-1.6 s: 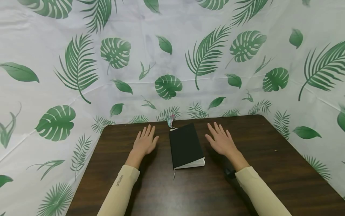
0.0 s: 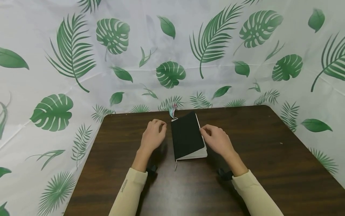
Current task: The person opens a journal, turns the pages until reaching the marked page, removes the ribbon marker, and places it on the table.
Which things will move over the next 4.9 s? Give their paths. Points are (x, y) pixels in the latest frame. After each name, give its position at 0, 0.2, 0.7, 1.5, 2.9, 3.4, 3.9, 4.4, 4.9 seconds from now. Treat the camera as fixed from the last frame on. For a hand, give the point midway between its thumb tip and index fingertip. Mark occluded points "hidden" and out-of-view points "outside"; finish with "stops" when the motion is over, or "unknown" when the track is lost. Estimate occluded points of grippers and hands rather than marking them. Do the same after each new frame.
black hardcover journal: (189, 137) (188, 136) (186, 136) (176, 136) (174, 138) stops
left hand: (168, 125) (169, 124) (171, 117) (159, 121) (153, 129) stops
right hand: (201, 130) (197, 131) (180, 140) (190, 124) (182, 151) (187, 152) (191, 149) (188, 136) (177, 145)

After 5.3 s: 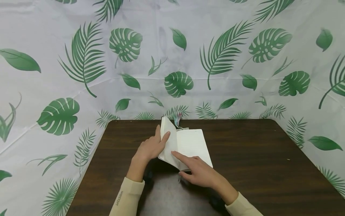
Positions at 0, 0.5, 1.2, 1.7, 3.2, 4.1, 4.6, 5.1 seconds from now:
right hand: (178, 162) (186, 160) (192, 163) (195, 162) (180, 157) (181, 161) (190, 165) (193, 164)

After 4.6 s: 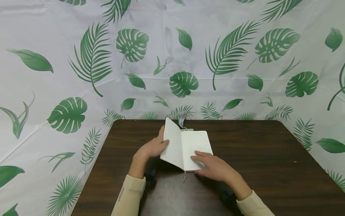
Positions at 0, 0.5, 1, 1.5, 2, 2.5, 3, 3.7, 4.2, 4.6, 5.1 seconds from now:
right hand: (195, 164) (198, 164) (198, 164) (201, 163) (205, 156) (203, 148) (191, 159) (185, 165) (193, 164) (198, 162) (199, 162)

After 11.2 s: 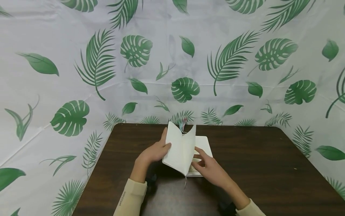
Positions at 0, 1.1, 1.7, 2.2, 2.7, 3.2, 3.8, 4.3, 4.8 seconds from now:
cream bookmark with blue tassel: (194, 162) (194, 162) (194, 162) (190, 153) (191, 151) (203, 145) (215, 142) (221, 143) (220, 147)
right hand: (193, 154) (187, 164) (202, 146) (197, 147) (197, 145) (209, 139) (221, 136) (227, 139) (227, 143)

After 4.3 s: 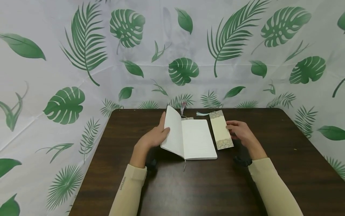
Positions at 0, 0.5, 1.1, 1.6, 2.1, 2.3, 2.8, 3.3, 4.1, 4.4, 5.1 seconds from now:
right hand: (228, 124) (227, 128) (216, 128) (193, 142) (191, 152) (195, 152) (197, 151) (200, 150) (199, 134) (190, 147) (184, 152)

